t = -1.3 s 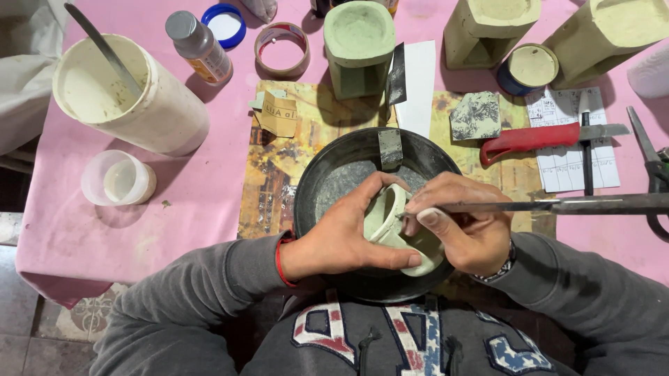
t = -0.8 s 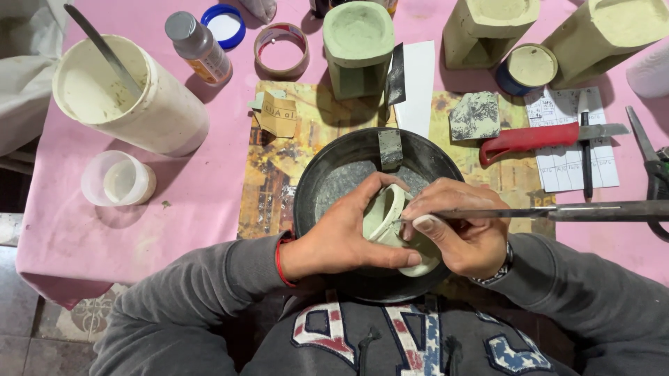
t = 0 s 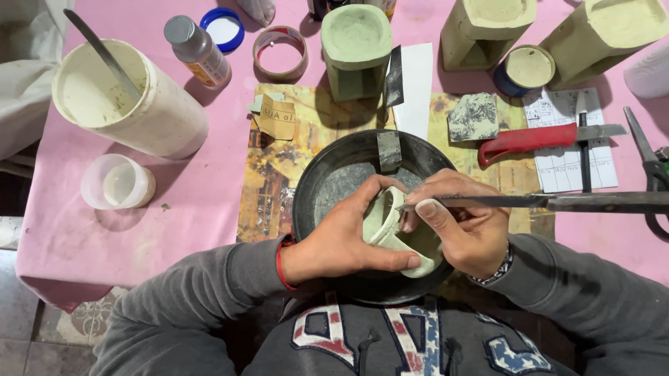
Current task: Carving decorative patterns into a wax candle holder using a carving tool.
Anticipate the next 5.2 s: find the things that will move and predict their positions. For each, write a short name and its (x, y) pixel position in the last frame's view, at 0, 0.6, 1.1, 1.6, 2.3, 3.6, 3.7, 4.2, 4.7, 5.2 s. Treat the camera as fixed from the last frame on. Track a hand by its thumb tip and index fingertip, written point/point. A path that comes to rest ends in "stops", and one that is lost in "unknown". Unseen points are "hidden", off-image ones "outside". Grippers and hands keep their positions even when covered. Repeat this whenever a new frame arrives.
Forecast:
long metal carving tool: (541, 203) (542, 199) (541, 208) (539, 243) (539, 225) (539, 224) stops
right hand: (421, 205)/(413, 200) (422, 207)/(413, 200) (421, 208)/(413, 205) (410, 226)/(409, 218) (415, 220)/(410, 215) (410, 226)/(406, 220) (414, 219)/(409, 218) (415, 225)/(409, 220) (415, 217)/(410, 216) (415, 217)/(410, 216)

